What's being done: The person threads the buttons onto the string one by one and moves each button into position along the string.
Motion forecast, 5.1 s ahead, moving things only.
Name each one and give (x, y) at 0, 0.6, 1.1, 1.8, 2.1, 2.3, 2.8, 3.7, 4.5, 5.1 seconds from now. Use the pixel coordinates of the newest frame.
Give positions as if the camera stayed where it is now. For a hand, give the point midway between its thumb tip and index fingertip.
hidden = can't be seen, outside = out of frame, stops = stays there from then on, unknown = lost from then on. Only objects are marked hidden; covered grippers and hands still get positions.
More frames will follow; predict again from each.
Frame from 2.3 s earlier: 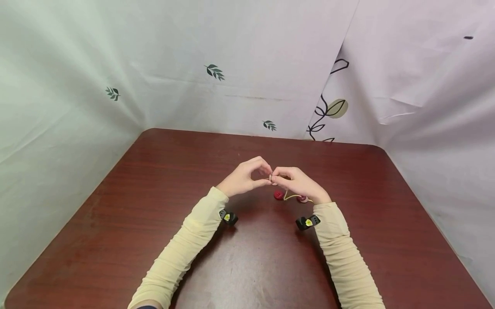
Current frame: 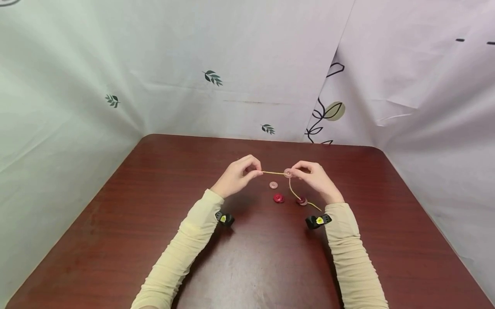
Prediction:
yellow string: (290, 184) (286, 186) (286, 188) (284, 193) (281, 195) (286, 192) (289, 192) stops
pale pink button: (288, 173) (298, 192) (299, 197) stops
bright red button: (278, 198) (278, 198) (278, 198) (278, 198) (278, 198) (278, 198) (278, 198) (274, 208) (269, 206) (265, 184)
left hand: (258, 175) (254, 170) (255, 170) (259, 176) (261, 178) (262, 179) (277, 212) (272, 218) (269, 213) (264, 188)
right hand: (286, 172) (297, 194) (300, 198) (271, 176) (263, 179) (268, 180) (276, 179) stops

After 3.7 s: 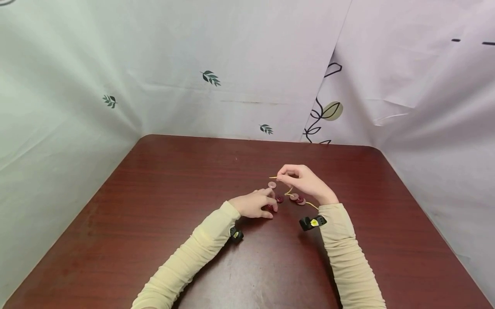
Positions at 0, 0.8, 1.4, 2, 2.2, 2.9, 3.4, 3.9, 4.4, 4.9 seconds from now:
bright red button: (272, 208) (267, 206) (263, 184) (263, 181) (263, 181) (264, 181) (265, 182) (265, 181) stops
left hand: (271, 218) (267, 213) (262, 188) (261, 184) stops
right hand: (275, 181) (277, 181) (276, 182) (272, 186) (270, 187) (268, 188) (266, 188) (265, 187) (267, 183) (267, 182)

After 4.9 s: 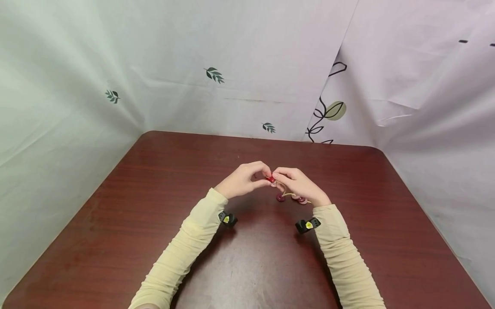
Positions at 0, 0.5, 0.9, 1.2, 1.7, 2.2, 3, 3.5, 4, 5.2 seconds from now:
yellow string: (286, 194) (286, 194) (285, 192) (286, 190) (293, 184) (291, 184) (286, 188) (284, 190) (283, 194) (291, 191)
bright red button: (271, 179) (270, 180) (271, 174) (275, 171) (283, 173) (290, 180) (294, 188) (295, 193) (291, 199) (291, 199)
left hand: (267, 183) (266, 181) (264, 178) (264, 178) (258, 186) (253, 188) (251, 183) (248, 180) (251, 179) (270, 188)
right hand: (270, 181) (268, 183) (270, 178) (273, 175) (282, 175) (289, 181) (293, 190) (295, 193) (290, 186) (277, 182)

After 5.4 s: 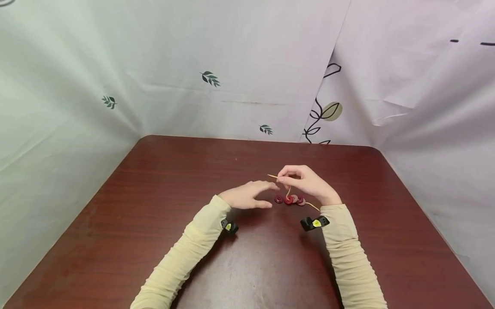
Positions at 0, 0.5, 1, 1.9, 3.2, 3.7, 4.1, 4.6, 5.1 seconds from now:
dark maroon button: (279, 199) (279, 199) (278, 196) (270, 196) (266, 180) (267, 180) (268, 180) stops
left hand: (272, 199) (275, 201) (279, 204) (269, 199) (263, 183) (264, 183) (266, 184) (266, 185) (268, 187)

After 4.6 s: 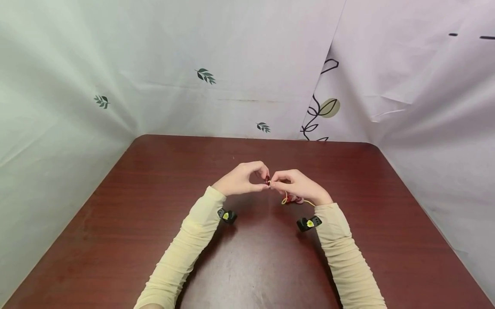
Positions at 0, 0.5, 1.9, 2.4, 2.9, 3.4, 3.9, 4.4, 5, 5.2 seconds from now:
yellow string: (286, 198) (285, 198) (285, 198) (285, 198) (284, 195) (285, 186) (279, 184) (280, 190) (278, 192) (276, 195)
dark maroon button: (268, 180) (269, 180) (272, 181) (272, 181) (273, 180) (282, 176) (285, 188) (286, 195) (282, 200) (282, 200)
left hand: (264, 184) (266, 187) (268, 184) (268, 181) (266, 178) (257, 172) stops
right hand: (269, 189) (270, 190) (270, 185) (271, 186) (275, 185) (281, 181) (285, 190) (286, 197) (285, 187) (279, 179)

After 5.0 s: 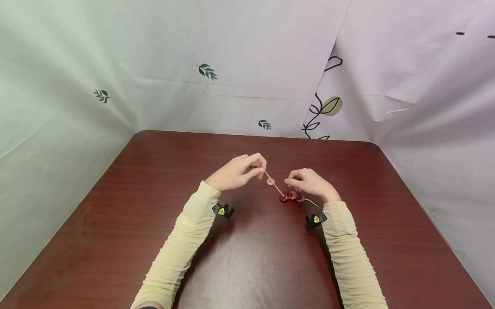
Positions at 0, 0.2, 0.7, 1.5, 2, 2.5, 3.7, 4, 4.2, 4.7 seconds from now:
yellow string: (279, 191) (278, 193) (276, 195) (284, 188) (288, 188) (289, 190) stops
left hand: (260, 171) (260, 171) (260, 170) (268, 176) (269, 188) (269, 186) (267, 177) stops
right hand: (286, 185) (280, 178) (264, 173) (269, 176) (274, 175) (274, 178) stops

